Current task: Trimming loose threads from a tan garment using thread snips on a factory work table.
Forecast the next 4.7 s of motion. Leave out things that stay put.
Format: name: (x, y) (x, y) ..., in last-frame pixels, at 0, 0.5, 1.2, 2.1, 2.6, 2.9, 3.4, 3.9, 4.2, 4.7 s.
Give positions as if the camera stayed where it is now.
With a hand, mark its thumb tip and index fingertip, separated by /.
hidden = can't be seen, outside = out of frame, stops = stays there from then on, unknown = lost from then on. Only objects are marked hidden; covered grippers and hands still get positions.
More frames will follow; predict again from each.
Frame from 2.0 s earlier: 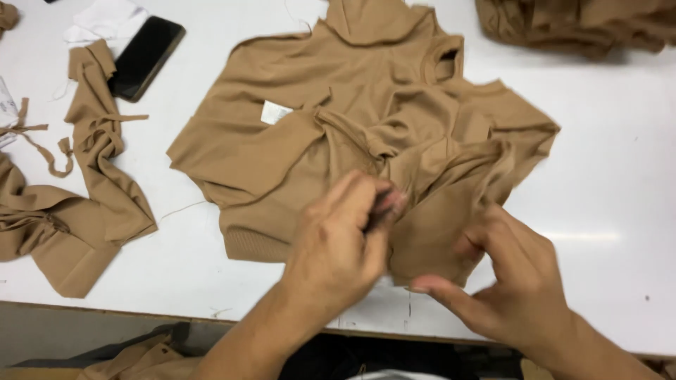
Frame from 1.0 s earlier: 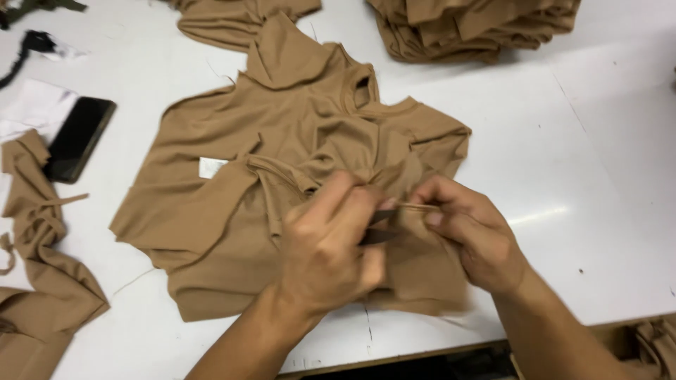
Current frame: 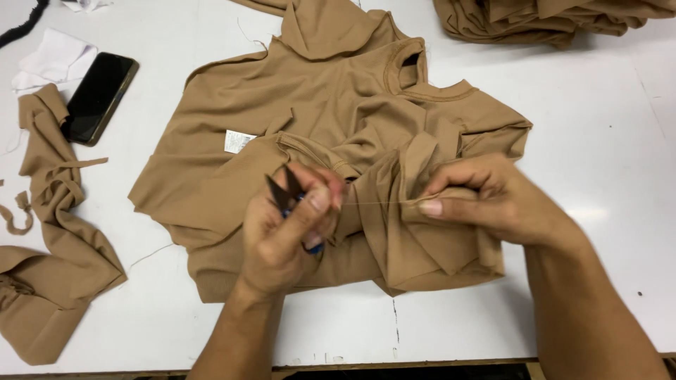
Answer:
tan T-shirt with white label: (333, 153) (340, 162) (318, 142) (333, 147) (335, 143) stops
thread snips with blue handle: (293, 206) (284, 155) (236, 205) (301, 185) (321, 179) (322, 171) (309, 178) (285, 180) (286, 182) (296, 177)
left hand: (324, 197)/(316, 208) (327, 145)/(332, 156) (281, 164)/(285, 157) unknown
right hand: (427, 211)/(419, 217) (427, 217)/(419, 210) (470, 244)/(459, 228) (400, 232)/(414, 214) (458, 132)/(461, 115) (399, 187)/(414, 192) (394, 212)/(407, 203) (394, 228)/(391, 211) (456, 198)/(448, 193) (411, 192)/(415, 187)

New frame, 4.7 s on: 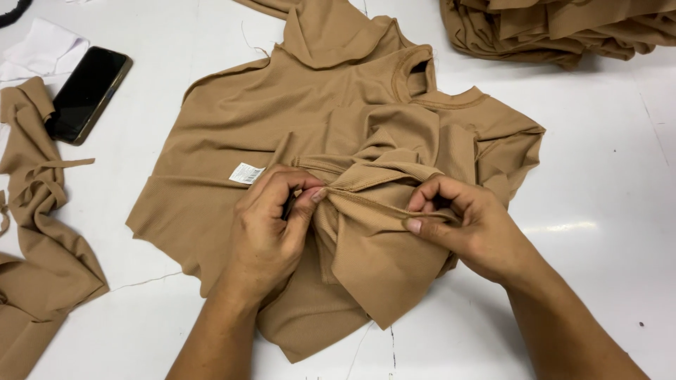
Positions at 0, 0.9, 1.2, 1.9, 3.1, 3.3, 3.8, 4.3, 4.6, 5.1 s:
thread snips with blue handle: (289, 204) (390, 228) (391, 228) (389, 228) (380, 229) (381, 230) (379, 233) (380, 232) stops
left hand: (315, 188)/(318, 186) (399, 239)/(382, 193) (399, 239)/(382, 194) (397, 240)/(382, 194) (394, 234)/(375, 190) (395, 235)/(376, 191) (391, 237)/(379, 193) (389, 237)/(379, 194) (387, 234)/(375, 191) (388, 232)/(375, 188)
right hand: (407, 221)/(412, 215) (414, 202)/(395, 204) (416, 203)/(391, 202) (414, 206)/(391, 205) (403, 210)/(383, 207) (399, 218)/(386, 203) (399, 213)/(387, 198) (407, 206)/(388, 197) (404, 208)/(386, 197) (398, 217)/(384, 206)

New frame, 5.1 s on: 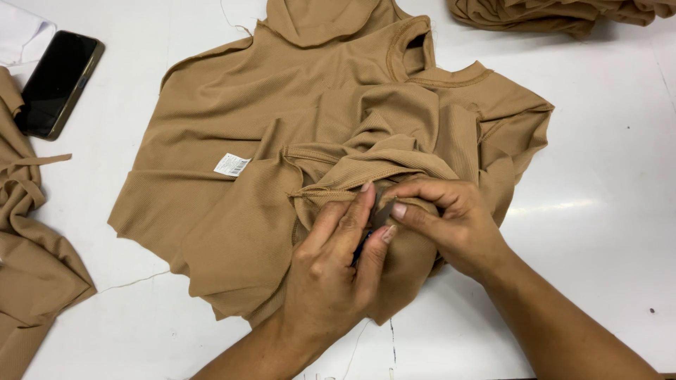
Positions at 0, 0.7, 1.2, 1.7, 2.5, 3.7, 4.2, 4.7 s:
tan T-shirt with white label: (323, 155) (324, 156) (319, 158) (313, 165) (330, 158) (339, 161) (308, 171) (315, 166)
thread snips with blue handle: (373, 225) (300, 238) (293, 202) (376, 205) (106, 178) (271, 122) (108, 79) (84, 83)
left hand: (384, 230)/(369, 181) (325, 232)/(303, 183) (304, 202)/(297, 170) (379, 217)/(385, 183) (168, 97)/(191, 146) (293, 66)/(321, 128) outside/(172, 69) (94, 0)/(163, 69)
right hand: (396, 210)/(381, 198) (379, 218)/(368, 208) (414, 201)/(410, 200) (413, 204)/(411, 199) (408, 208)/(402, 192) (401, 197)/(389, 177) (385, 252)/(397, 240) (478, 171)/(469, 165)

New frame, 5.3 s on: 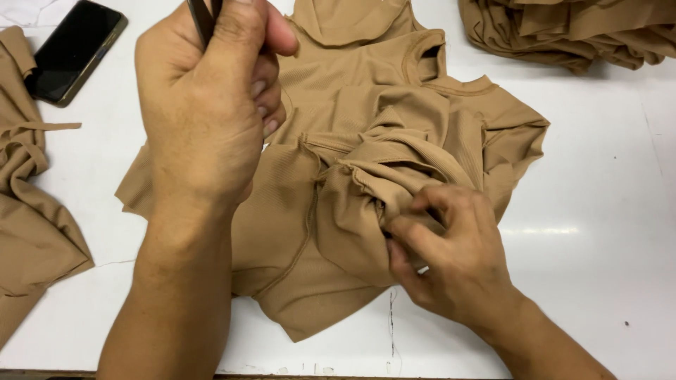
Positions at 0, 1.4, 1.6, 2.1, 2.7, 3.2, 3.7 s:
tan T-shirt with white label: (330, 160) (334, 157) (338, 155) (343, 161) stops
thread snips with blue handle: (209, 26) hidden (326, 198) (291, 122) (326, 158) (354, 170) (379, 213)
left hand: outside/(284, 51) (208, 81)/(241, 80) (346, 203)/(324, 212) (314, 121)/(315, 152) (357, 120)/(359, 170) (389, 145)/(391, 188) (406, 232)/(366, 241)
right hand: (401, 234)/(399, 227) (465, 185)/(458, 162) (550, 163)/(532, 145) (460, 223)/(454, 173) (421, 246)/(425, 244) (431, 230)/(429, 246) (462, 236)/(453, 186)

